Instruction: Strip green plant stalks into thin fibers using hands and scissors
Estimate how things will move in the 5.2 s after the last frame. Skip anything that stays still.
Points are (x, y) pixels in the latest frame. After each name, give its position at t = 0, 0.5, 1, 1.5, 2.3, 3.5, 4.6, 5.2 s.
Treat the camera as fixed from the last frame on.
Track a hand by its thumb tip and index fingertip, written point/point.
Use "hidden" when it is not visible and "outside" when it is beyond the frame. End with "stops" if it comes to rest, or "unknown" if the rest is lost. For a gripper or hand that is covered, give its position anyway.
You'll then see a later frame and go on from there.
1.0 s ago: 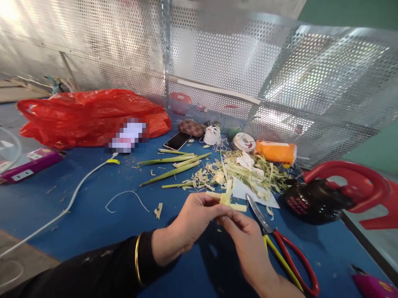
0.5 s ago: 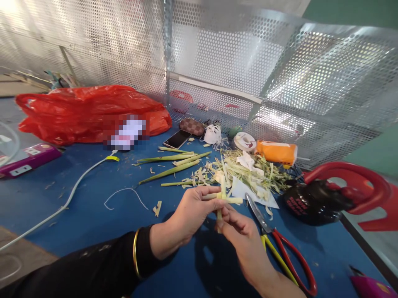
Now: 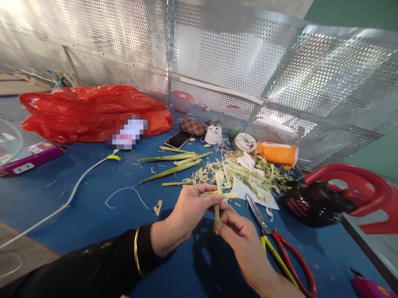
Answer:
cross-shaped woven pale green leaf strips: (220, 196) (218, 196) (222, 202) (220, 200) (224, 209) (225, 224) (226, 196) (223, 200)
left hand: (225, 195)/(221, 192) (224, 194)/(223, 193) (229, 206)/(225, 203) (228, 200)/(222, 198) (231, 211)/(229, 217) (234, 224)/(218, 231) (232, 202)/(231, 199) (226, 203)/(225, 198)
right hand: (216, 221)/(222, 235) (231, 203)/(227, 208) (230, 208)/(230, 221) (234, 207)/(234, 221) (231, 205)/(233, 214) (226, 208)/(229, 214) (220, 212)/(218, 222) (220, 218)/(222, 234)

